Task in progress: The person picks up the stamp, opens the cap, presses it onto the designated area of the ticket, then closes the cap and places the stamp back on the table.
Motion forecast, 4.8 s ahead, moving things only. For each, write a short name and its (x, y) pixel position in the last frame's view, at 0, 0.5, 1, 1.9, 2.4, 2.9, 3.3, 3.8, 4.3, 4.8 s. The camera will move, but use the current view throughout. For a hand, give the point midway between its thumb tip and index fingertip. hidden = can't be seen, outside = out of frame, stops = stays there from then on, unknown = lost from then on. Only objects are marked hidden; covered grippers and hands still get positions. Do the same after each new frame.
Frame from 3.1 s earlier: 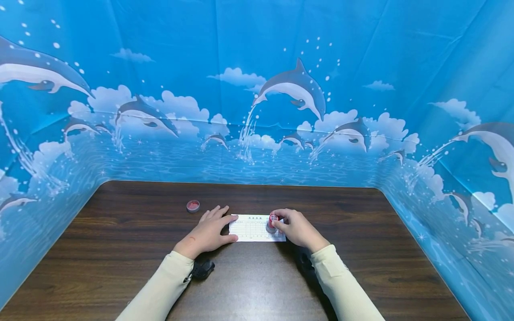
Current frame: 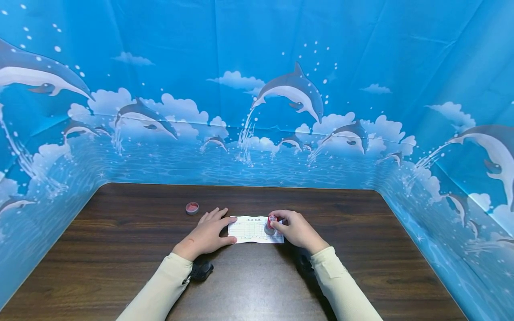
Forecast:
red and grey stamp: (271, 225) (271, 224) (272, 224) (272, 223) (279, 214) (287, 212) (287, 211) (288, 206) (291, 200) (293, 200)
right hand: (263, 221) (263, 221) (263, 221) (263, 223) (271, 216) (280, 210) (283, 212) (286, 206) (291, 199) (292, 199)

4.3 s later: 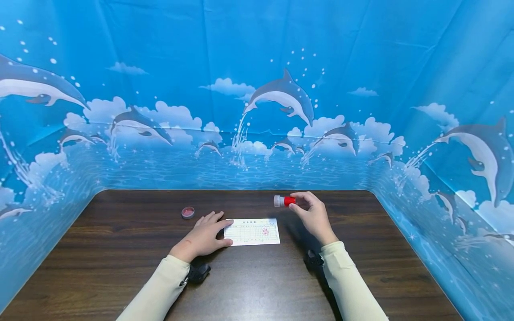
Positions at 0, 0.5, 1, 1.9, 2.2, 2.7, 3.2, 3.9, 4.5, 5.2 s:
red and grey stamp: (284, 202) (286, 202) (285, 202) (283, 204) (280, 207) (275, 207) (269, 209) (264, 210) stops
round grey stamp cap: (188, 213) (188, 213) (188, 213) (189, 212) (195, 210) (208, 206) (220, 207) (231, 210) (234, 214) (237, 211)
left hand: (226, 232) (226, 228) (193, 206) (186, 213) (193, 210) (205, 206) (217, 207) (230, 207) (232, 216) (234, 214)
right hand: (285, 201) (286, 201) (285, 201) (283, 204) (279, 206) (275, 207) (269, 209) (264, 209) (261, 210) (259, 210)

